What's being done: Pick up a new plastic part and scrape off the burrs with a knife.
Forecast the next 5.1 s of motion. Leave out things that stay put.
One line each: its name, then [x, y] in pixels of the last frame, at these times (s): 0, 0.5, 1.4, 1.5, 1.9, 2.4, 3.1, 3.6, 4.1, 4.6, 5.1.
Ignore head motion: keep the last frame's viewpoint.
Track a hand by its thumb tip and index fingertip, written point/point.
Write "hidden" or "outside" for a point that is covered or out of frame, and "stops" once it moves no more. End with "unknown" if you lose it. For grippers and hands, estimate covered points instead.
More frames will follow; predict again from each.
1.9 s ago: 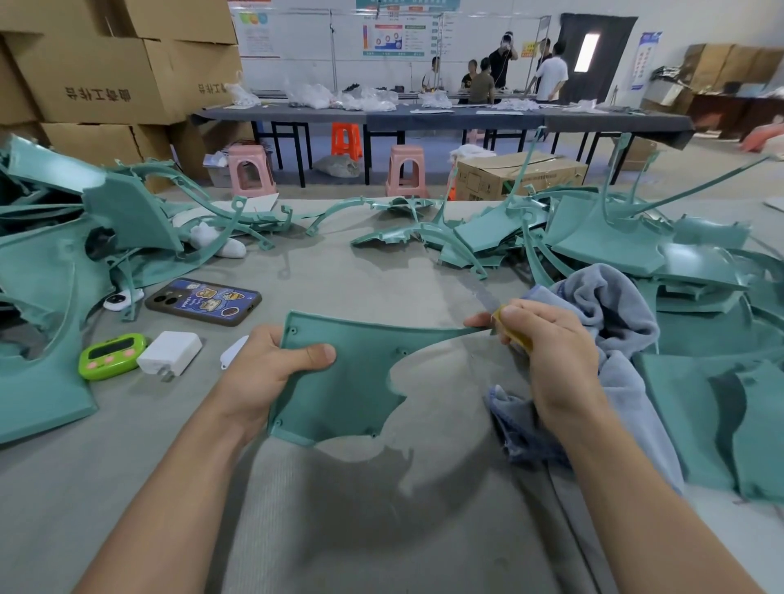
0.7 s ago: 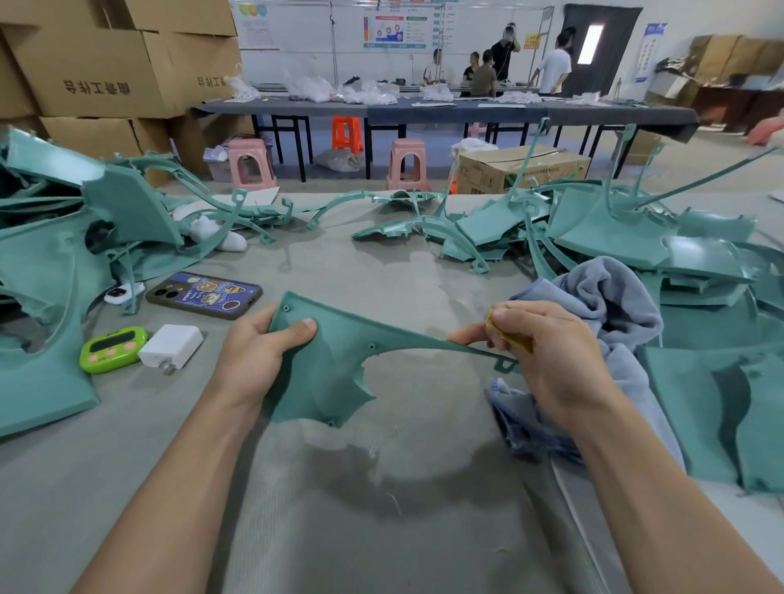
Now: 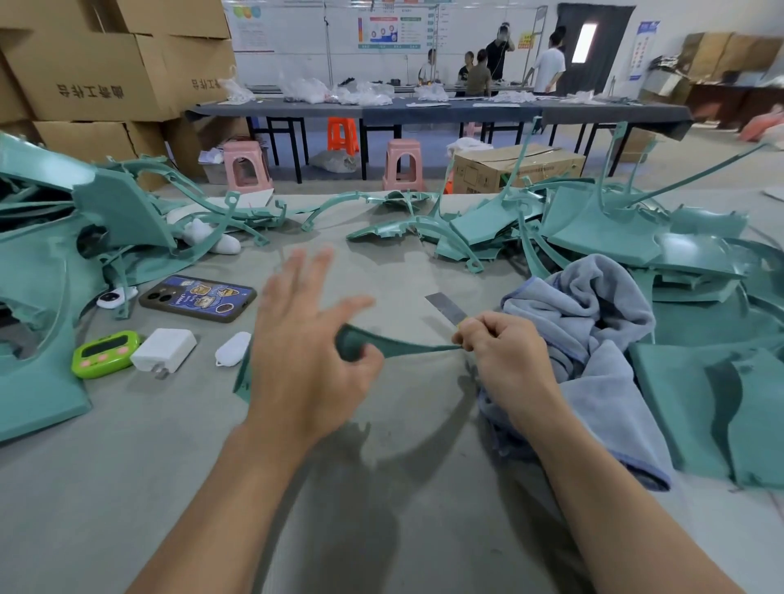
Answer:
teal plastic part with a long thin arm: [349, 343] [264, 372] [261, 376] [262, 375] [268, 378] [257, 381] [253, 378] [252, 379] [259, 372] [338, 370] [355, 324]
yellow-handled knife: [461, 321] [418, 330] [434, 330] [435, 330] [454, 332] [458, 329] [457, 324] [471, 323] [443, 326] [479, 302] [399, 320]
left hand: [370, 345]/[372, 299] [388, 342]/[375, 349] [383, 334]/[375, 348] [385, 336]/[376, 349] [389, 344]/[377, 364] [381, 338]/[372, 353] [381, 334]/[370, 348] [380, 335]/[371, 349] [398, 344]/[384, 332] [326, 348]/[325, 327] [353, 334]/[360, 315]
right hand: [469, 324]/[464, 343] [435, 325]/[459, 357] [445, 325]/[468, 359] [447, 323]/[468, 359] [469, 327]/[473, 357] [467, 323]/[486, 355] [463, 322]/[484, 355] [486, 324]/[500, 357] [453, 327]/[456, 359] [484, 307]/[486, 336] [407, 324]/[418, 363]

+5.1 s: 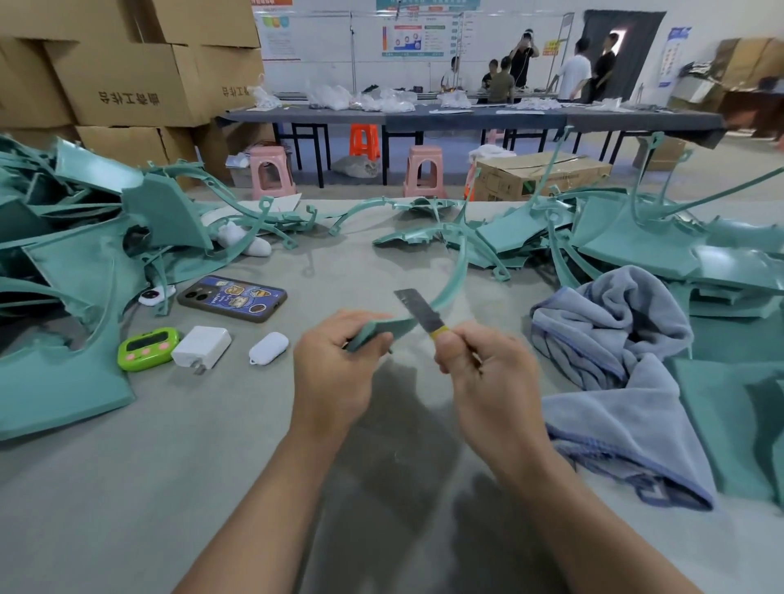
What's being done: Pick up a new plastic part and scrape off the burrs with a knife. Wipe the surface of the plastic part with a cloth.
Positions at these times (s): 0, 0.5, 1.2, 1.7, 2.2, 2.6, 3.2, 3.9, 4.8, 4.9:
yellow-handled knife: [434, 326] [446, 331] [446, 336] [426, 347] [436, 340] [435, 338] [433, 341] [441, 336] [435, 384] [435, 384]
blue-grey cloth: [622, 370] [622, 370] [622, 370] [622, 370] [622, 370] [622, 370] [622, 370] [622, 370] [606, 338] [580, 327]
left hand: [386, 338]/[396, 320] [389, 339]/[400, 337] [383, 339]/[380, 353] [387, 337]/[395, 330] [390, 336]/[400, 320] [389, 334]/[393, 311] [387, 333]/[386, 311] [378, 331]/[376, 317] [354, 306]/[372, 305] [374, 317]/[382, 327]
right hand: [441, 330]/[451, 368] [452, 332]/[470, 367] [453, 336]/[465, 379] [425, 344]/[436, 390] [432, 340]/[450, 384] [434, 343]/[444, 378] [426, 340]/[444, 379] [435, 337]/[456, 383] [548, 338]/[545, 338] [489, 287]/[478, 274]

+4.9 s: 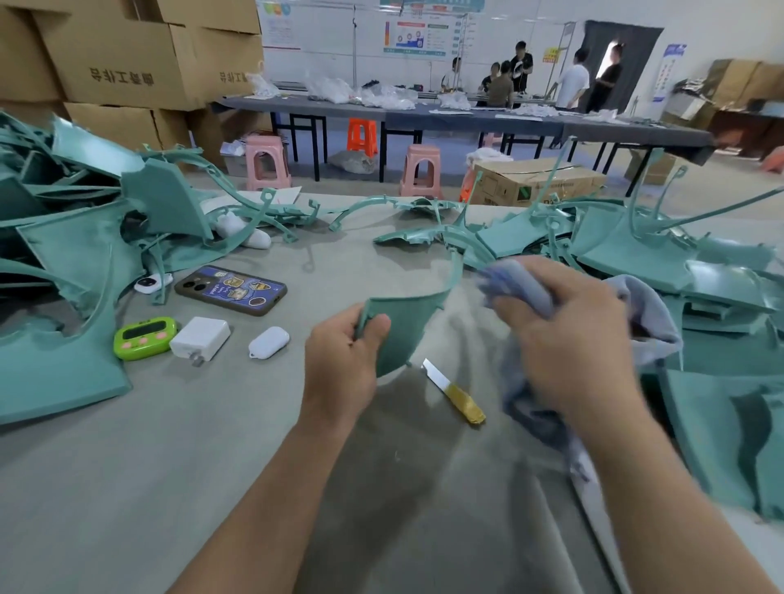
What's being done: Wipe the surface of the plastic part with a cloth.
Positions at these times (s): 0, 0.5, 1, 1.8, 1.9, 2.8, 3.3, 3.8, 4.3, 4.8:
teal plastic part with a long thin arm: [402, 325] [397, 339] [406, 331] [372, 308] [367, 318] [367, 337] [313, 311] [415, 351] [410, 359] [407, 326]
blue-grey cloth: [588, 337] [519, 353] [546, 356] [503, 369] [511, 370] [511, 363] [495, 369] [515, 368] [528, 368] [513, 373]
left hand: [379, 316]/[385, 327] [399, 327]/[395, 346] [385, 317]/[391, 328] [321, 299]/[355, 312] [328, 304]/[360, 311] [325, 325]/[338, 324] [258, 295]/[268, 332] [379, 338]/[393, 343] [391, 312]/[448, 320] [364, 306]/[415, 331]
right hand: [497, 293]/[488, 279] [414, 294]/[402, 306] [541, 277]/[533, 290] [355, 372]/[340, 364] [387, 359]/[374, 345] [508, 343]/[508, 323] [483, 349]/[484, 309] [486, 322]/[471, 317] [436, 338]/[446, 310] [395, 403]/[374, 375]

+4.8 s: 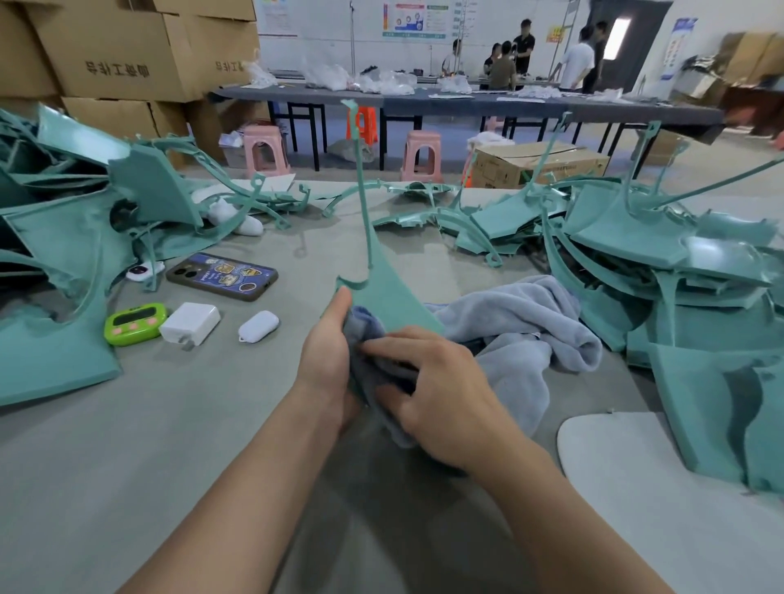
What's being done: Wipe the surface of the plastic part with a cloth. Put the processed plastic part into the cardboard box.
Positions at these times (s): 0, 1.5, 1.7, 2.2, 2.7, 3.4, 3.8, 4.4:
teal plastic part with a long thin arm: [392, 306] [398, 354] [403, 352] [435, 293] [502, 413] hidden hidden hidden
blue-grey cloth: [496, 349] [531, 340] [531, 340] [531, 340] [531, 340] [531, 340] hidden hidden
left hand: [349, 287]/[399, 310] [365, 300]/[359, 350] [373, 316]/[390, 320] [386, 289]/[417, 276] [460, 339]/[476, 344] unknown
right hand: [378, 382]/[357, 354] [423, 339]/[408, 336] [430, 337]/[416, 335] [379, 317]/[395, 288] [527, 405]/[504, 388] unknown

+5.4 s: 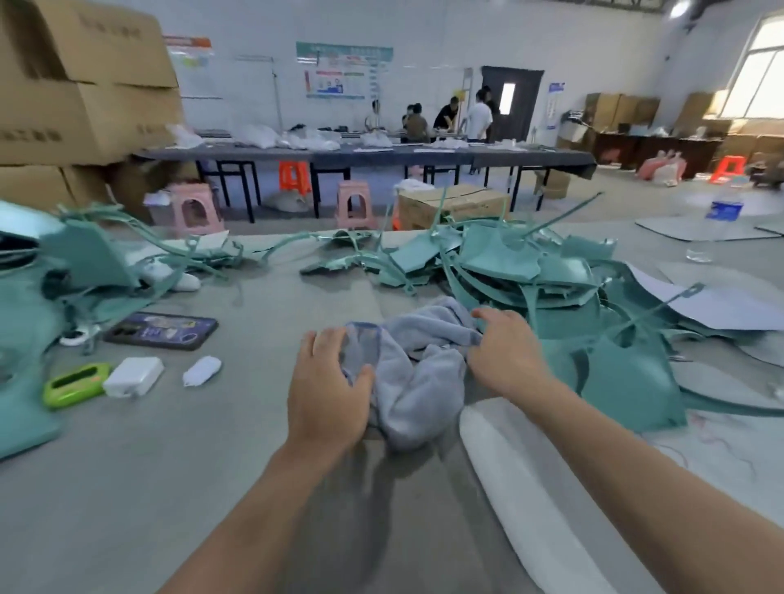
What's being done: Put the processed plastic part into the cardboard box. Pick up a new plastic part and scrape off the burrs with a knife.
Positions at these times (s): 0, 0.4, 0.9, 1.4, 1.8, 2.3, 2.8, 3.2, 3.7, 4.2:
yellow-handled knife: hidden hidden hidden hidden hidden [372, 374] [372, 374] [371, 374] [367, 345] [341, 325]
blue-grey cloth: [414, 367] [404, 368] [401, 364] [375, 373] [385, 351] [390, 343] [434, 334] [421, 339] stops
teal plastic part with a long thin arm: [564, 361] [577, 394] [458, 320] [281, 302] [188, 340] [205, 341] [247, 348] [266, 363] [271, 369] [286, 339]
left hand: [365, 365]/[354, 334] [342, 355]/[314, 327] [398, 375]/[369, 312] [286, 332]/[289, 333] [197, 351]/[174, 352] [198, 342]/[182, 344] [232, 341]/[228, 349] [250, 348]/[211, 343] [289, 394]/[293, 356] [284, 340]/[291, 332]
right hand: [473, 345]/[471, 324] [520, 368]/[507, 352] [468, 292]/[426, 259] [302, 261]/[323, 199] [374, 372]/[378, 353] [393, 326]/[374, 301] [413, 345]/[409, 280] [388, 373]/[401, 377] [398, 349]/[399, 367] [363, 346]/[357, 363]

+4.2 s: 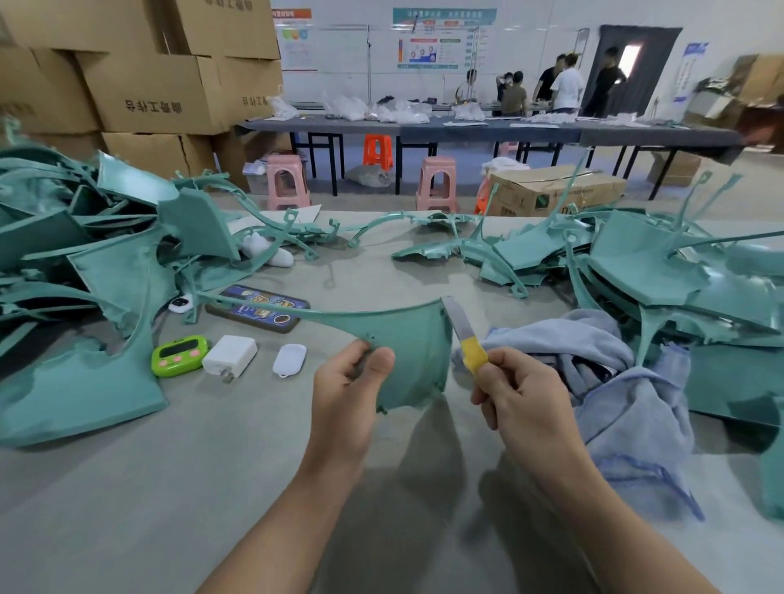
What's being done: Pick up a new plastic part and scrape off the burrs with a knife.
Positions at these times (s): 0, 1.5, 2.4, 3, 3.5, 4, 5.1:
yellow-handled knife: [468, 343] [469, 338] [467, 380] [457, 342] [457, 342] [441, 364] [476, 357]
teal plastic part with a long thin arm: [402, 353] [406, 358] [392, 356] [383, 337] [378, 330] [386, 332] [423, 387]
left hand: [395, 349]/[402, 339] [396, 377]/[399, 355] [386, 373]/[386, 346] [369, 361]/[370, 341] [362, 355]/[360, 330] [382, 358]/[378, 338] [397, 367]/[411, 374]
right hand: [483, 367]/[477, 390] [477, 355]/[464, 374] [480, 399]/[472, 421] [462, 369]/[444, 378] [461, 370]/[441, 372] [446, 389]/[426, 398] [468, 380]/[459, 391]

